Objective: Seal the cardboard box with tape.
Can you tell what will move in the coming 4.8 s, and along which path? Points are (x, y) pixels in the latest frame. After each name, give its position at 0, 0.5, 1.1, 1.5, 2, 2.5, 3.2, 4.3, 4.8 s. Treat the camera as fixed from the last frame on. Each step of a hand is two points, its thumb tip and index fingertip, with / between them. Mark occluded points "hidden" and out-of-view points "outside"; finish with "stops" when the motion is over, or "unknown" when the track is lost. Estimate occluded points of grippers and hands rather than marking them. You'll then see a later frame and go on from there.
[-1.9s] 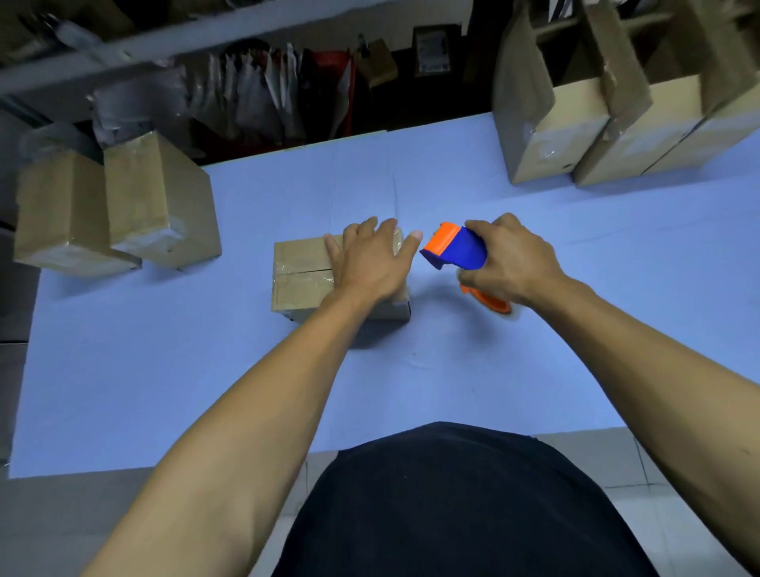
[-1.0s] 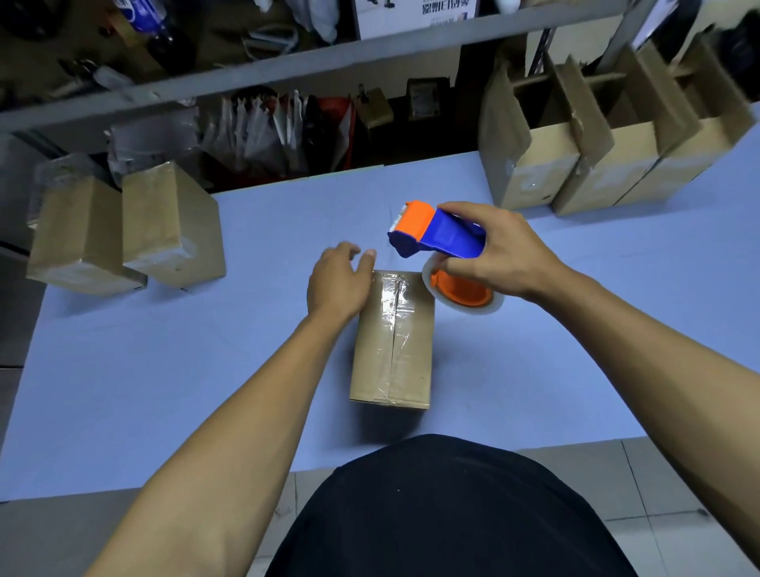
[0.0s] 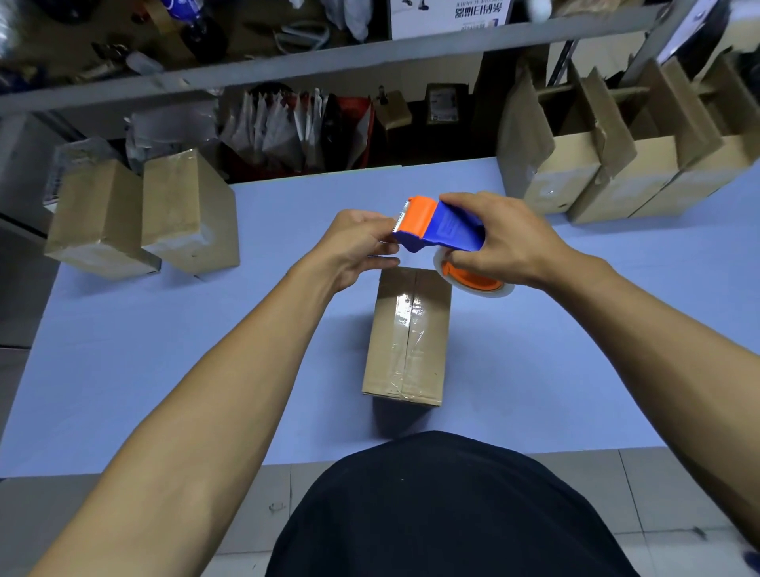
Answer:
orange and blue tape dispenser: (455, 240) (449, 242) (479, 267) (479, 269) (482, 273) (486, 273) (539, 295) (508, 290) (476, 273)
left hand: (402, 224)/(403, 231) (405, 240)/(405, 241) (373, 259)/(377, 261) (373, 258)/(377, 261) (381, 254)/(373, 256) (416, 276)/(408, 247) (447, 312)/(425, 253) (459, 313)/(424, 259) (417, 285)/(392, 251)
right hand: (446, 251)/(440, 198) (446, 262)/(442, 201) (484, 284)/(474, 228) (480, 285)/(473, 232) (481, 289)/(477, 235) (481, 290)/(477, 237) (525, 314)/(526, 257) (479, 292)/(481, 273) (459, 299)/(476, 248)

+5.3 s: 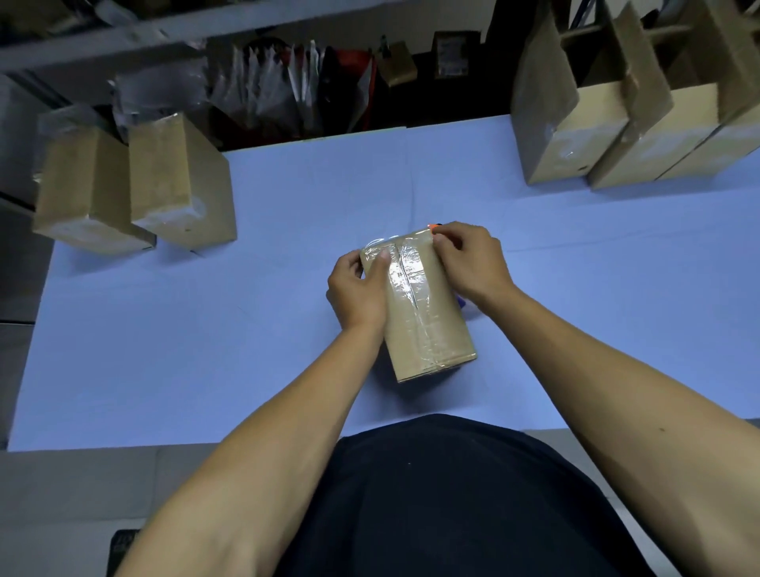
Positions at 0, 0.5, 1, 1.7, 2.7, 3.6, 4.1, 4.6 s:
small cardboard box: (419, 306) (396, 274) (366, 227) (379, 237) (388, 301) (347, 269) (371, 297) (380, 298)
left hand: (386, 253)/(371, 255) (341, 203)/(348, 212) (324, 214)/(326, 222) (362, 255)/(355, 236) (379, 278)/(368, 271) (335, 281)/(275, 247) (381, 307)/(343, 249) (392, 305)/(357, 259)
right hand: (441, 237)/(428, 236) (412, 184)/(411, 199) (402, 197)/(406, 210) (396, 236)/(407, 221) (392, 258)/(388, 258) (397, 255)/(409, 254) (388, 262)/(385, 249) (452, 286)/(448, 244)

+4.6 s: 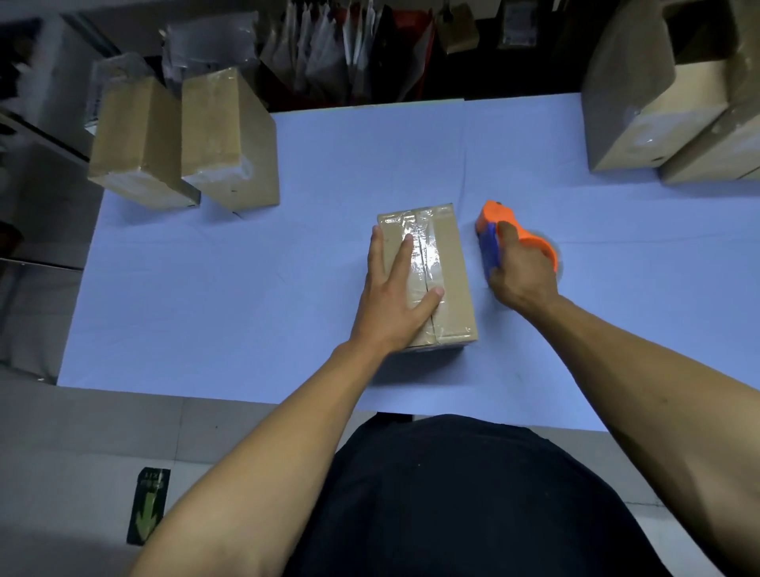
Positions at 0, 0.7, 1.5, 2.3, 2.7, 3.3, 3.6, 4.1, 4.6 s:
orange and blue tape dispenser: (514, 244) (459, 177) (450, 173) (511, 195) (513, 199) (513, 212) (509, 218) (526, 234) (509, 227)
left hand: (438, 287)/(406, 235) (402, 150)/(420, 172) (390, 154)/(403, 159) (355, 203)/(360, 204) (367, 209)/(369, 208) (396, 230)/(395, 236) (414, 217)/(414, 197) (454, 276)/(452, 212) (456, 273)/(453, 208)
right hand: (499, 273)/(499, 229) (469, 219)/(480, 158) (452, 191)/(456, 118) (514, 219)/(508, 160) (516, 222)/(514, 166) (512, 234)/(514, 182) (506, 238)/(511, 187) (515, 245)/(521, 200) (491, 239)/(499, 207)

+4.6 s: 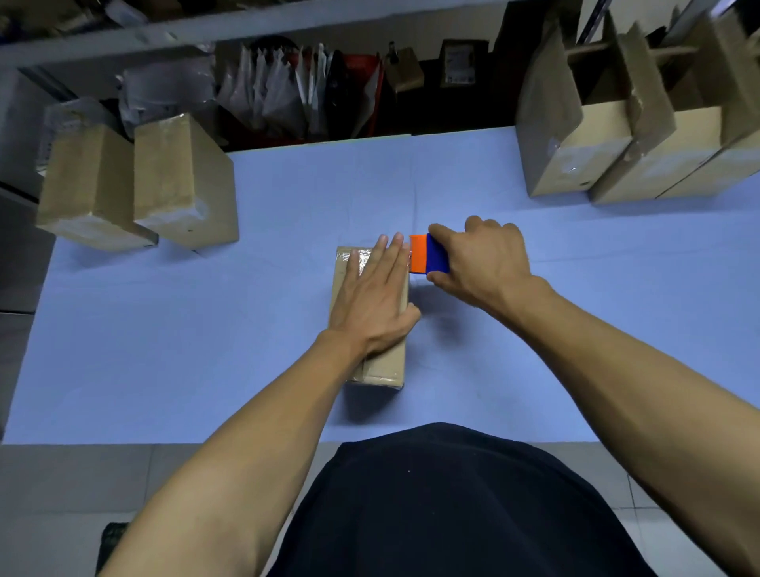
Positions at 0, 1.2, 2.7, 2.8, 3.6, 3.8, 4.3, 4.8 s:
small cardboard box: (370, 316) (371, 324) (360, 236) (360, 237) (379, 308) (378, 310) (337, 263) (267, 176)
orange and blue tape dispenser: (449, 256) (469, 269) stops
left hand: (407, 300)/(400, 239) (333, 250)/(338, 259) (326, 222)/(340, 206) (325, 219)/(343, 203) (356, 265)/(352, 264) (363, 303)/(350, 281) (318, 258)/(307, 234) (245, 163)/(241, 148)
right hand: (437, 266)/(442, 236) (394, 243)/(391, 259) (383, 204)/(389, 186) (384, 203)/(389, 186) (381, 266)/(390, 257) (379, 294)/(391, 268) (332, 239)/(355, 220) (255, 142)/(275, 132)

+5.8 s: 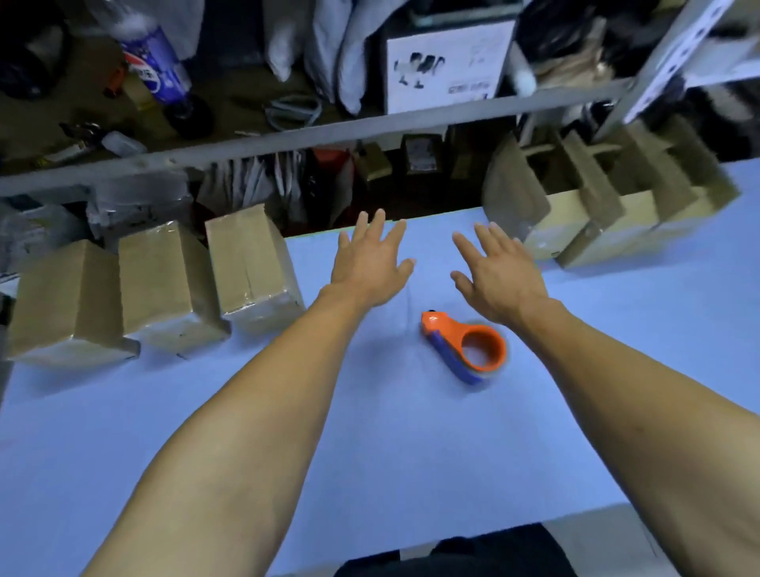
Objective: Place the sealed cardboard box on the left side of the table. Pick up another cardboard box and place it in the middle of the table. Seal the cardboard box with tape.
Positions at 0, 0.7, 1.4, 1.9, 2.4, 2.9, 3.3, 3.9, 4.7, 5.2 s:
orange and blue tape dispenser: (464, 346) (464, 346) (464, 346) (464, 346) (464, 346) (464, 346) (464, 346) (464, 346) (461, 335) (467, 310)
small cardboard box: (533, 200) (526, 199) (514, 245) (515, 247) (507, 239) (447, 257) (386, 353) (394, 382) (391, 380) (396, 369)
left hand: (408, 256)/(397, 217) (559, 208)/(528, 185) (525, 260)/(518, 246) (523, 215)/(524, 231) (533, 220)/(515, 219) (469, 252)/(445, 245) (386, 355)/(375, 344) (389, 385)/(374, 372) (414, 377)/(376, 338) (402, 368)/(395, 326)
right hand: (455, 271)/(461, 230) (596, 207)/(602, 173) (582, 263)/(585, 249) (572, 223)/(544, 239) (550, 227)/(536, 226) (491, 258)/(471, 250) (407, 363)/(395, 358) (404, 391)/(410, 373) (446, 365)/(463, 345) (493, 321)/(476, 307)

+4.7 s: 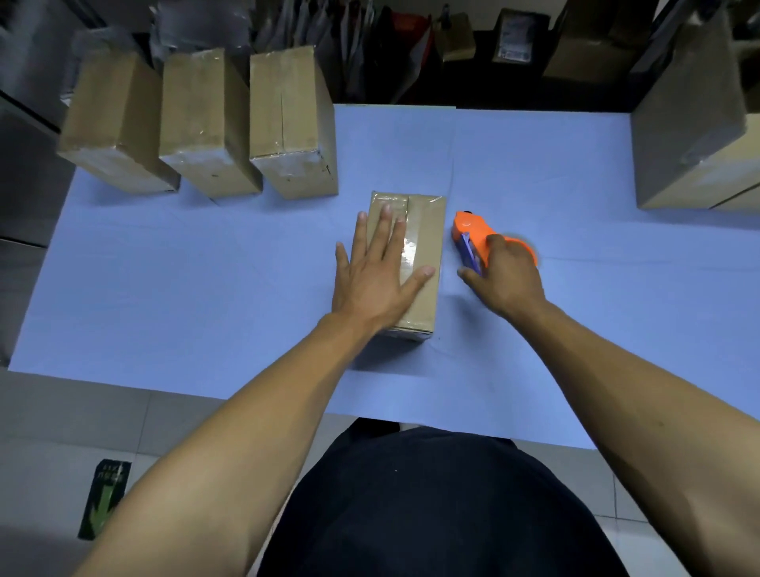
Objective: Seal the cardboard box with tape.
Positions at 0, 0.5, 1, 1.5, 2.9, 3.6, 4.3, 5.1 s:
orange and blue tape dispenser: (492, 247) (507, 215) (456, 192) (437, 209) (396, 236) (436, 239) (422, 242) (508, 249)
small cardboard box: (401, 265) (408, 256) (411, 264) (427, 291) (415, 290) (415, 290) (424, 286) (460, 284)
left hand: (425, 265)/(397, 217) (415, 253)/(421, 210) (410, 255)/(420, 226) (388, 317)/(417, 255) (342, 246)/(348, 243) (341, 270)/(345, 270) (358, 238)/(375, 252) (373, 236)/(388, 254)
right hand: (465, 269)/(489, 255) (530, 226)/(516, 209) (445, 206)/(467, 166) (431, 229)/(434, 185) (383, 258)/(382, 214) (421, 258)/(423, 218) (408, 255)/(409, 217) (504, 265)/(514, 230)

